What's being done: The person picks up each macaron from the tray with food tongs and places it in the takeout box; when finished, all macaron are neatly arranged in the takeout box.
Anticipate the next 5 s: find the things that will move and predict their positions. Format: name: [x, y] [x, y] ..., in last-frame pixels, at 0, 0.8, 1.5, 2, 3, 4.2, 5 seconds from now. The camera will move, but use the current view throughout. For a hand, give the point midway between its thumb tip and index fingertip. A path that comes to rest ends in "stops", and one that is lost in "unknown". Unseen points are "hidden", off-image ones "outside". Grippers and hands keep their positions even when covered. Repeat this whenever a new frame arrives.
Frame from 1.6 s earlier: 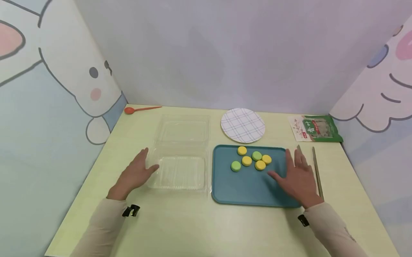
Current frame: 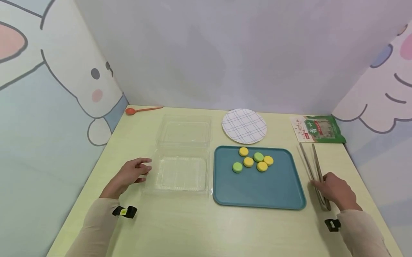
metal food tongs: [315, 175] [306, 163] [296, 175] [294, 178] [297, 175] [265, 160] [246, 157]
yellow macaron: [268, 161] [268, 161] [268, 161] [269, 160] [273, 156] [243, 146] [221, 146]
right hand: [322, 185] [315, 175] [307, 189] [307, 192] [308, 189] [281, 173] [263, 171]

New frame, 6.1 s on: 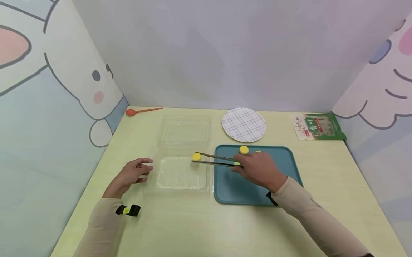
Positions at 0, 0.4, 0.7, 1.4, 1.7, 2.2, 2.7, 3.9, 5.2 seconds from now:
metal food tongs: [220, 161] [214, 160] [213, 160] [214, 160] [214, 160] [218, 163] [226, 164] [256, 169] [263, 179]
right hand: [236, 170] [228, 168] [225, 167] [225, 167] [226, 167] [232, 171] [240, 175] [268, 181] [278, 192]

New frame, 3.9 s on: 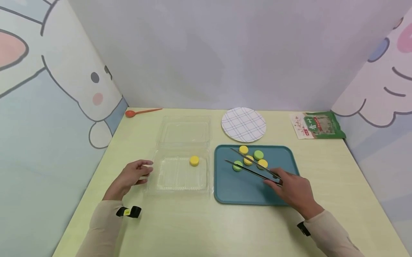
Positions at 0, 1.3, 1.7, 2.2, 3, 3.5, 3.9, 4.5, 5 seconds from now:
metal food tongs: [256, 168] [263, 179] [262, 178] [260, 174] [247, 165] [234, 164] [225, 163] [211, 161] [204, 161]
green macaron: [238, 166] [238, 166] [237, 165] [233, 161] [220, 153] [207, 154] [199, 154] [187, 156] [182, 158]
right hand: [268, 180] [278, 192] [276, 191] [272, 186] [263, 177] [250, 175] [241, 174] [225, 171] [217, 170]

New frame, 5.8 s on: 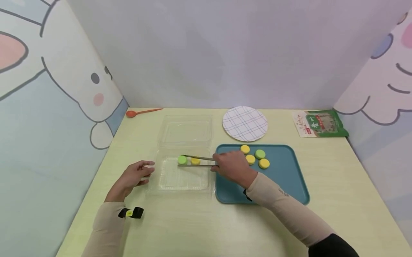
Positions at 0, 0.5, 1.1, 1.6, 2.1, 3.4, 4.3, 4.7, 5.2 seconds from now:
metal food tongs: [203, 162] [203, 162] [209, 165] [220, 163] [231, 162] [260, 165] [272, 174] [271, 176] [270, 178]
right hand: [216, 169] [214, 169] [223, 173] [234, 173] [245, 173] [273, 178] [287, 189] stops

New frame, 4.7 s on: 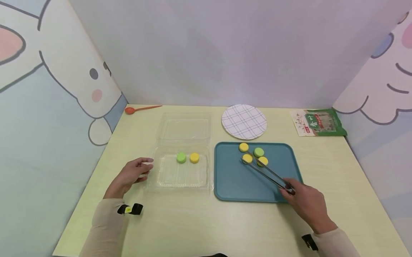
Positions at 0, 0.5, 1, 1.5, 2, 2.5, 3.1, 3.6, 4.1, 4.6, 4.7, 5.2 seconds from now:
metal food tongs: [270, 174] [268, 176] [267, 172] [257, 166] [242, 160] [222, 158] [205, 158] [192, 159] [188, 159] [188, 159] [189, 159] [192, 159]
yellow macaron: [247, 158] [246, 159] [244, 156] [234, 151] [219, 146] [200, 147] [183, 151] [171, 155] stops
right hand: [284, 189] [283, 190] [281, 186] [271, 180] [256, 174] [238, 170] [220, 167] [206, 166] [200, 165] [200, 165] stops

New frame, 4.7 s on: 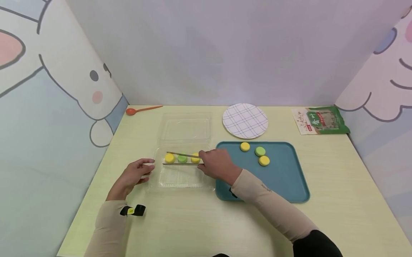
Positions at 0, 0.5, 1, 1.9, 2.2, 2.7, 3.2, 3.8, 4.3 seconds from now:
metal food tongs: [189, 159] [192, 160] [199, 158] [231, 160] [241, 158] [258, 159] [264, 159] [263, 163] [263, 163]
right hand: [201, 166] [204, 166] [212, 165] [244, 171] [254, 172] [271, 172] [278, 174] [277, 177] [277, 178]

